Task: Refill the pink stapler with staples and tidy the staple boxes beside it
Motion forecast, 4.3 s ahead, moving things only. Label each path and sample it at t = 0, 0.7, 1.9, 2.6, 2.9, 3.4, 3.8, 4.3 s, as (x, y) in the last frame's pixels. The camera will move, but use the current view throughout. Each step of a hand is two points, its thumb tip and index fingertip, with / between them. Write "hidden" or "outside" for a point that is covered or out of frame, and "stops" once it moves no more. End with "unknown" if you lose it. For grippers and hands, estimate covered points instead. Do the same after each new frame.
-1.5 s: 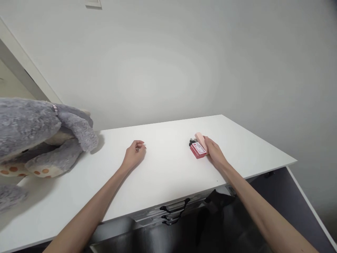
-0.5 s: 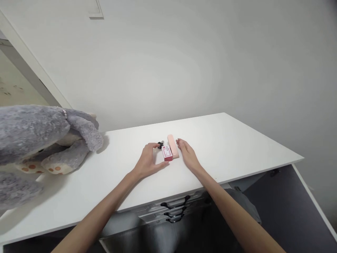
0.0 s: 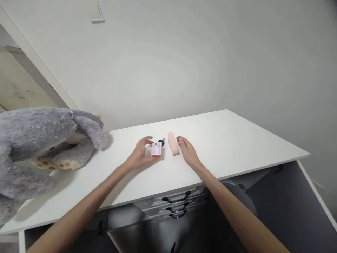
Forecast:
red and white staple box: (156, 148) (106, 162) hidden (105, 165) stops
red and white staple box: hidden (130, 161) (127, 155) (125, 155) stops
black binder clip: (162, 142) (162, 142) (162, 142) (146, 147) (130, 150) (128, 148) stops
left hand: (158, 158)/(153, 140) (113, 168)/(110, 148) (128, 154)/(128, 150) (149, 150)/(148, 142) (132, 153)/(134, 145) (164, 148)/(162, 138) (167, 146)/(167, 146) (167, 145)/(166, 145)
right hand: (181, 138)/(177, 137) (181, 140)/(177, 139) (181, 141)/(177, 140) (180, 141)/(177, 140) (177, 143)/(175, 141) (177, 150)/(174, 142) (169, 146)/(170, 143) (167, 140)/(166, 139)

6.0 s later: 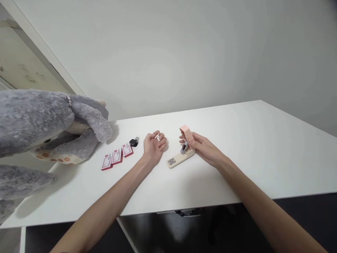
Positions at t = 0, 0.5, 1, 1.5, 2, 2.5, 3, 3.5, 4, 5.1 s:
pink stapler: (184, 148) (185, 143) (182, 142) (168, 138) (138, 135) (139, 130) stops
red and white staple box: (127, 150) (127, 150) (127, 150) (127, 150) (127, 150) (148, 156) (159, 138) (159, 137) (162, 141) (163, 141)
left hand: (158, 135)/(157, 136) (157, 148)/(155, 155) (154, 144)/(152, 150) (157, 145)/(155, 151) (169, 178)/(161, 182) (169, 182)/(161, 188) (151, 140)/(148, 141) (152, 139)/(151, 138) (146, 139)/(146, 141) (156, 143)/(158, 136)
right hand: (187, 138)/(180, 136) (187, 138)/(183, 136) (181, 145)/(181, 139) (165, 141)/(165, 133) (140, 150)/(136, 146) (155, 165)/(147, 162) (162, 142)/(164, 136) (161, 142)/(163, 135) (163, 144)/(165, 137) (166, 133)/(166, 131)

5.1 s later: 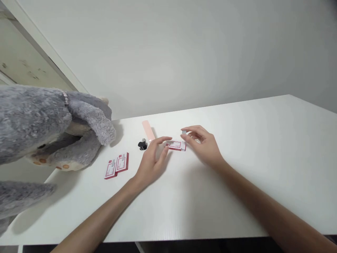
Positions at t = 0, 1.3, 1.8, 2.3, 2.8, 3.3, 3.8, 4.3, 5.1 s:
red and white staple box: (176, 145) (171, 145) (171, 145) (170, 145) (172, 147) (172, 146) (153, 137) (140, 164) (137, 167)
left hand: (169, 148)/(171, 139) (171, 151)/(166, 139) (170, 150)/(166, 141) (170, 150)/(166, 141) (172, 153)/(168, 143) (172, 152)/(168, 144) (154, 143)/(153, 134) (140, 171)/(135, 158) (146, 179)/(139, 158)
right hand: (181, 136)/(180, 133) (186, 133)/(182, 133) (180, 142)/(178, 136) (182, 136)/(178, 139) (180, 140)/(175, 141) (180, 139)/(175, 140) (185, 135)/(181, 138) (197, 157)/(192, 158) (208, 169)/(202, 169)

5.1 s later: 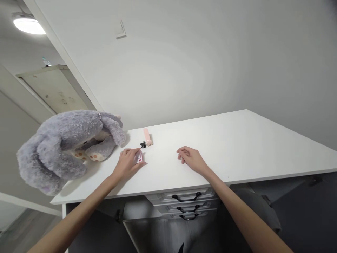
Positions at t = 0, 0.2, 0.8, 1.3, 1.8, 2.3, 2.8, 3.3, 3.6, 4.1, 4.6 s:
pink stapler: (147, 136) (147, 136) (147, 136) (147, 136) (147, 136) (147, 136) (147, 136) (148, 135) (155, 134) (171, 140) (177, 144)
red and white staple box: hidden hidden (130, 154) (131, 155) (130, 155) (129, 155) (126, 156) (123, 157) stops
red and white staple box: (140, 157) (138, 152) (137, 151) (138, 152) (137, 152) stops
left hand: (145, 162)/(141, 151) (144, 156)/(139, 146) (139, 156)/(134, 146) (139, 156)/(137, 148) (138, 156)/(135, 148) (138, 156)/(133, 148) (138, 154)/(135, 146) (153, 136)/(145, 132) (156, 135)/(152, 131) (167, 139)/(171, 138) (177, 143)/(181, 145)
right hand: (179, 152)/(178, 154) (179, 152)/(178, 154) (179, 153)/(177, 155) (178, 154)/(177, 156) (179, 154)/(177, 156) (179, 154)/(178, 156) (179, 154)/(177, 155) (179, 153)/(178, 155) (179, 153)/(177, 154) (179, 152)/(178, 154) (179, 142)/(178, 139)

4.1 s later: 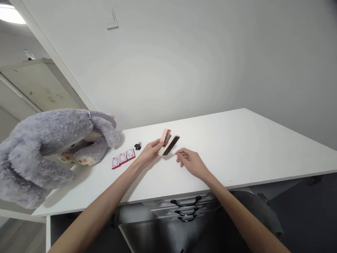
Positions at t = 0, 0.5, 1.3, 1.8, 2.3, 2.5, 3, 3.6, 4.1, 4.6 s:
pink stapler: (168, 142) (175, 145) (175, 136) (176, 138) (177, 138) (177, 138) (179, 138) (182, 139) (181, 141) (183, 143)
left hand: (165, 141)/(169, 139) (175, 145)/(179, 147) (169, 137)/(171, 136) (171, 140)/(172, 141) (173, 142)/(173, 142) (175, 144)/(175, 144) (177, 145)/(175, 143) (174, 147)/(174, 142) (172, 145)/(173, 140) (168, 147)/(168, 139)
right hand: (178, 155)/(176, 157) (178, 144)/(177, 140) (174, 138)/(173, 133) (174, 139)/(175, 136) (174, 140)/(176, 136) (175, 138)/(177, 134) (179, 133)/(179, 130) (193, 131)/(197, 126) (195, 136)/(196, 131) (200, 143)/(206, 135)

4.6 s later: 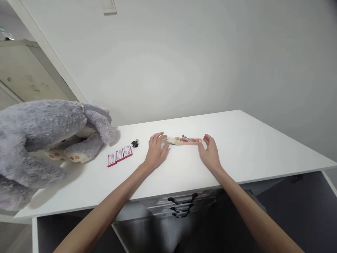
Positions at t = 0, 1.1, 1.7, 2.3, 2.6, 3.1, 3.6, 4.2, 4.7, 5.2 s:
red and white staple box: (127, 151) (158, 153) (180, 147) (181, 146) (178, 144) (178, 143) (179, 143) (179, 144) (175, 141) (181, 146)
left hand: (167, 145)/(167, 137) (163, 161)/(157, 145) (184, 155)/(178, 138) (177, 144)/(174, 141) (174, 140)/(172, 140) (175, 142)/(173, 141) (176, 143)/(174, 141) (176, 144)/(174, 140) (171, 139)/(171, 134) (176, 146)/(178, 138)
right hand: (199, 142)/(204, 135) (200, 151)/(198, 150) (184, 150)/(182, 149) (189, 146)/(184, 148) (188, 148)/(185, 148) (185, 150)/(185, 143) (189, 148)/(187, 148) (189, 149)/(188, 151) (188, 152)/(188, 154) (191, 148)/(191, 158)

